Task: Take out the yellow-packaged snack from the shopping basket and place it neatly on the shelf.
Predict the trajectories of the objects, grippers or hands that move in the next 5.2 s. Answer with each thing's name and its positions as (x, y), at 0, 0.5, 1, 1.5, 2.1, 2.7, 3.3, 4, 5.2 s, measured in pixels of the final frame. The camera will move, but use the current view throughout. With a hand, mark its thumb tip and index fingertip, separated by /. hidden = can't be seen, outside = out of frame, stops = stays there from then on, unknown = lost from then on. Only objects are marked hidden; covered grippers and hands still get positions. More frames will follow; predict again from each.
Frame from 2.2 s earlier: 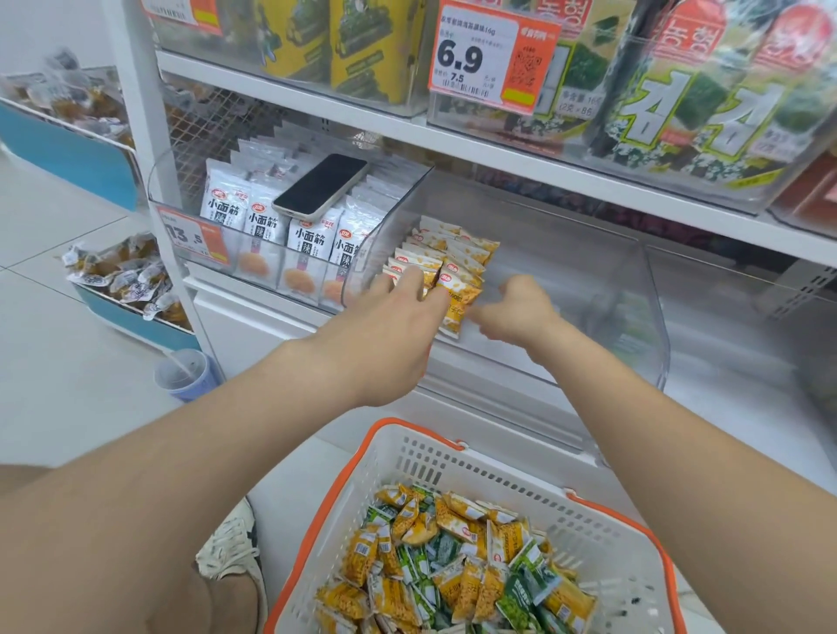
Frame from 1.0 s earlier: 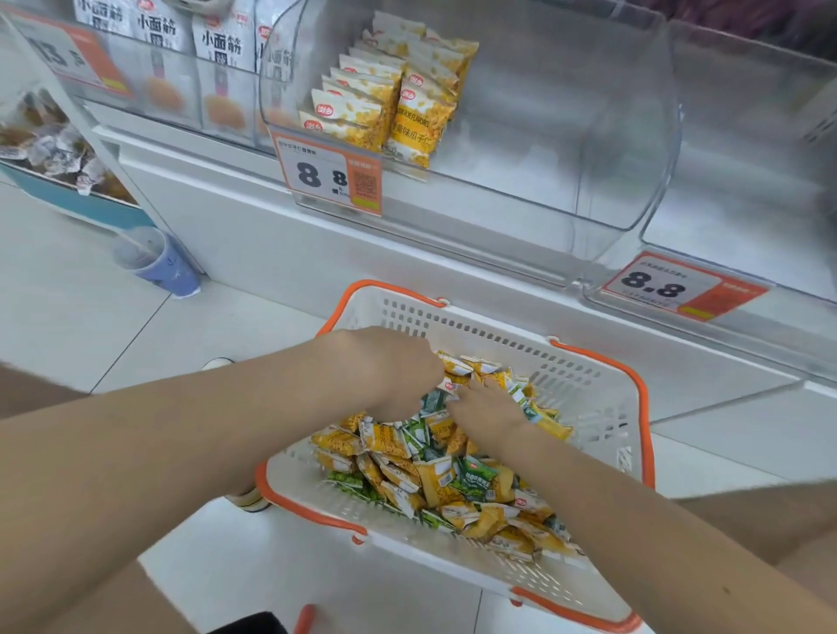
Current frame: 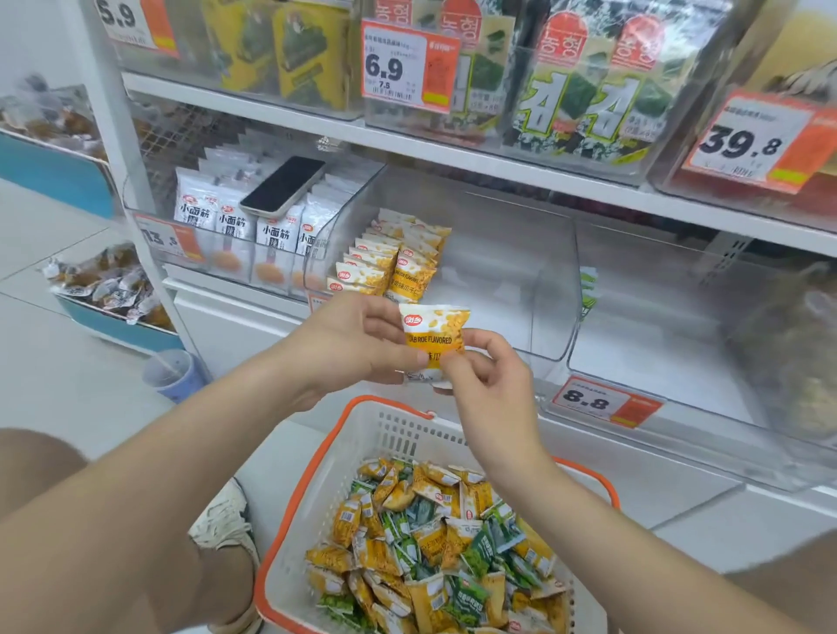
yellow snack packet: (433, 339) (454, 287) (412, 291) (406, 279) (408, 286) (408, 286) (408, 286) (408, 286) hidden
yellow snack packet: hidden hidden hidden hidden hidden hidden (395, 553) (474, 422) (409, 287)
left hand: (426, 365)/(411, 338) (411, 314)/(400, 299) (366, 320)/(388, 301) (367, 320)/(382, 303) (406, 393)/(396, 389) (361, 559)/(373, 546) (373, 565)/(384, 524) (482, 474)/(477, 419) (378, 337)/(386, 304)
right hand: (447, 350)/(450, 338) (451, 291)/(461, 289) (388, 301)/(418, 289) (396, 294)/(419, 288) (452, 360)/(436, 358) (471, 566)/(469, 574) (473, 541)/(475, 552) (455, 438)/(474, 430) (397, 298)/(427, 297)

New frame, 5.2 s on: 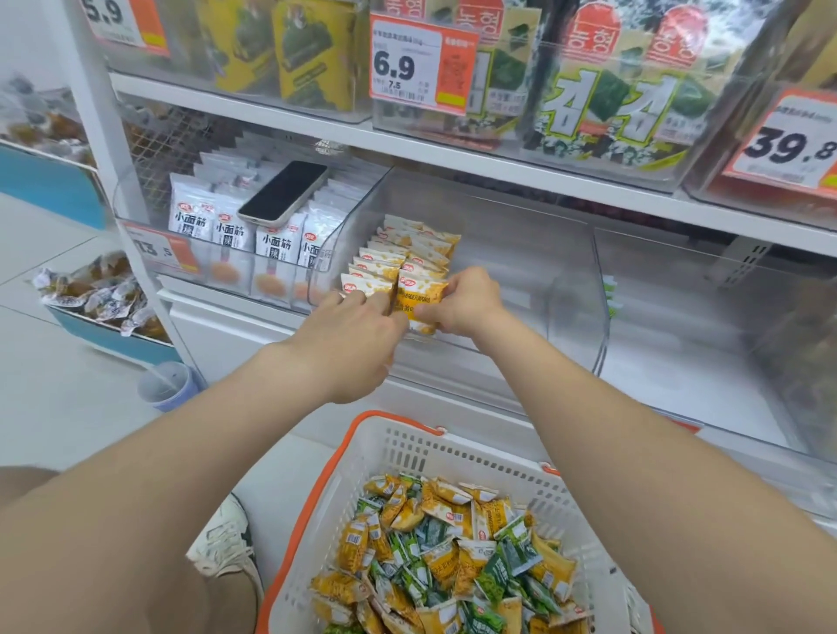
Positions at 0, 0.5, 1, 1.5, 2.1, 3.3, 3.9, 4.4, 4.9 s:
yellow snack packet: hidden hidden hidden hidden (386, 546) (489, 384) (421, 306) (405, 305) (414, 313)
left hand: (388, 356)/(396, 320) (388, 353)/(400, 316) (421, 420)/(407, 405) (344, 583)/(347, 573) (378, 542)/(366, 546) (439, 342)/(448, 351) (374, 337)/(388, 333) (368, 340)/(383, 332) (401, 359)/(394, 349)
right hand: (406, 312)/(438, 310) (401, 314)/(433, 312) (459, 398)/(448, 397) (475, 577)/(473, 587) (474, 526)/(466, 535) (476, 396)/(490, 370) (402, 318)/(434, 305) (389, 318)/(429, 308) (449, 346)/(440, 340)

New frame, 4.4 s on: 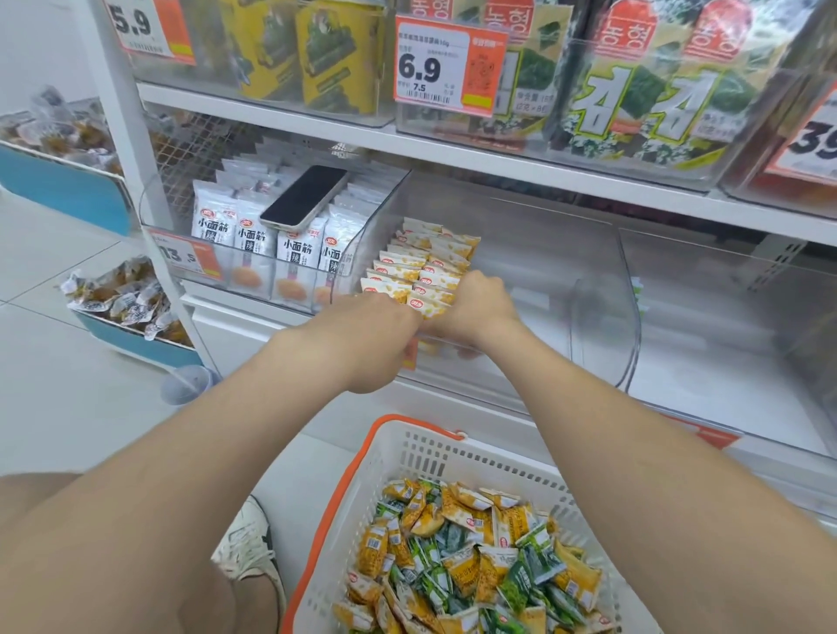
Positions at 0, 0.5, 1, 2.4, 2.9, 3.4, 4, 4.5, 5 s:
yellow snack packet: hidden hidden hidden (496, 422) (522, 375) (522, 337) (420, 333) stops
left hand: (391, 345)/(406, 337) (426, 364)/(419, 354) (396, 553)/(393, 559) (496, 378)/(488, 406) (523, 426)/(514, 415) (484, 375)/(465, 358) (365, 348)/(370, 319) (398, 331)/(401, 305) (428, 529)/(422, 527)
right hand: (411, 323)/(451, 312) (476, 352)/(468, 345) (501, 583)/(496, 596) (491, 437)/(489, 412) (528, 382)/(524, 367) (522, 350)/(539, 322) (451, 325)/(451, 327) (479, 300)/(465, 302) (502, 546)/(502, 549)

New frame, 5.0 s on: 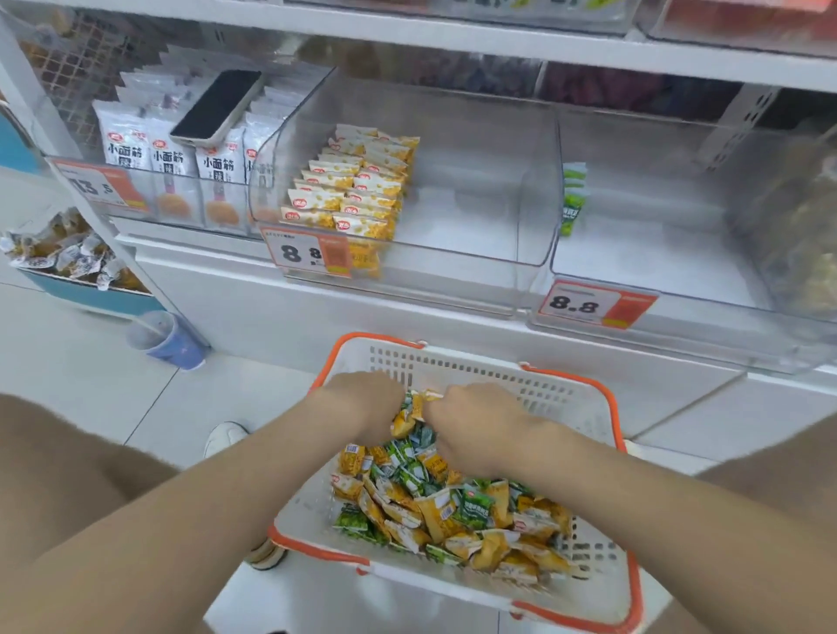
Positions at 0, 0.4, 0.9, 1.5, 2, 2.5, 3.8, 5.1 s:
yellow snack packet: hidden hidden (381, 498) (436, 355) (452, 275) (418, 196) (358, 246) (352, 251)
left hand: (384, 422)/(376, 420) (362, 498)/(370, 479) (364, 473)/(369, 480) (427, 331)/(429, 340) (447, 315)/(440, 289) (337, 192)/(350, 191) (330, 200)/(330, 188) (428, 320)/(410, 323)
right hand: (446, 425)/(447, 428) (454, 445)/(455, 452) (455, 437)/(449, 440) (443, 387)/(443, 336) (449, 282)/(453, 263) (432, 205)/(422, 185) (336, 205)/(357, 226) (461, 379)/(466, 386)

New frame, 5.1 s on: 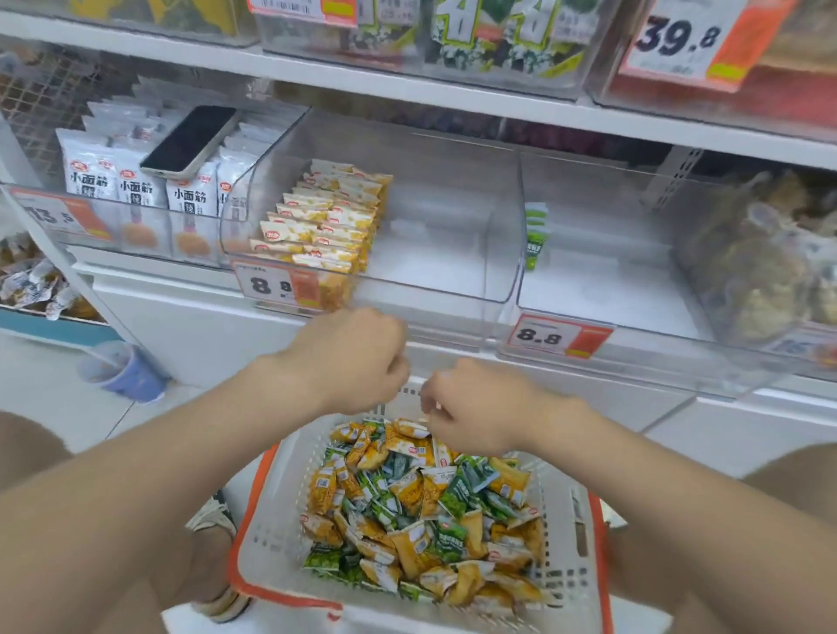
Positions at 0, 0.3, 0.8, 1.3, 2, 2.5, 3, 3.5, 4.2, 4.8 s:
yellow snack packet: hidden hidden hidden (449, 443) (411, 273) (430, 244) (415, 246) (413, 217) (406, 197) (403, 195)
left hand: (403, 355)/(385, 357) (404, 456)/(389, 461) (408, 473)/(396, 477) (404, 448)/(410, 426) (423, 296)/(400, 304) (425, 259)/(423, 232) (407, 245)/(401, 219) (361, 256)/(347, 213) (359, 255)/(349, 229) (375, 252)/(366, 233)
right hand: (435, 411)/(440, 418) (499, 457)/(493, 462) (529, 488)/(504, 454) (460, 443)/(466, 441) (407, 267)/(416, 261) (435, 270)/(426, 264) (419, 232)/(418, 244) (410, 198)/(423, 224) (421, 186)/(418, 183) (415, 198)/(398, 181)

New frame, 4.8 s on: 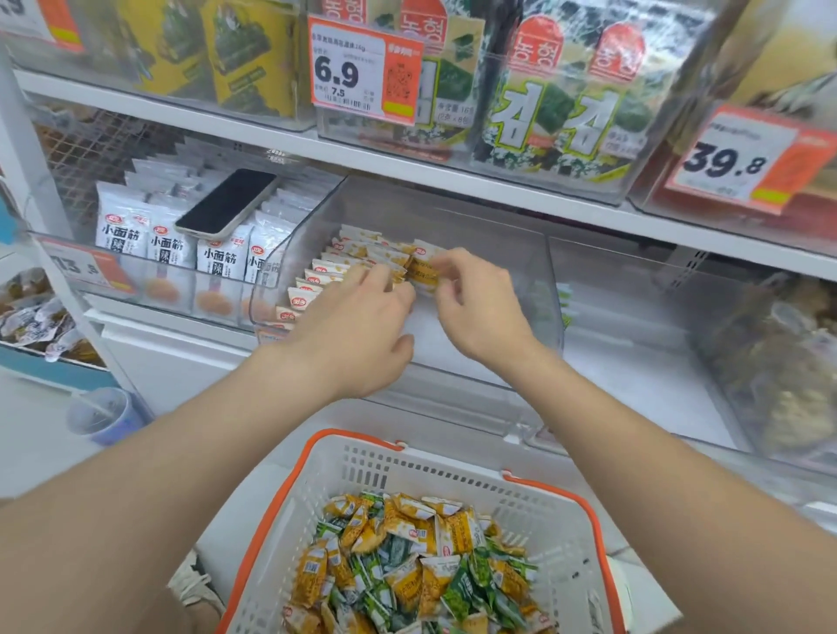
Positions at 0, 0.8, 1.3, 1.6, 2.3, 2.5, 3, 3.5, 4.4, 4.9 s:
yellow snack packet: hidden hidden outside (426, 547) (463, 359) (462, 348) (464, 305) (431, 272) stops
left hand: (409, 335)/(400, 313) (432, 554)/(413, 549) (439, 546)/(424, 541) (421, 576)/(413, 503) (455, 384)/(457, 362) (456, 371)/(448, 346) (442, 330)/(434, 306) (393, 329)/(383, 308) (405, 336)/(394, 318) (442, 587)/(416, 580)
right hand: (452, 281)/(434, 262) outside/(483, 617) outside/(481, 630) (421, 549)/(432, 538) (474, 347)/(476, 350) (482, 338)/(469, 343) (448, 315)/(444, 311) (429, 272)/(452, 268) (435, 286)/(419, 289) (499, 608)/(505, 623)

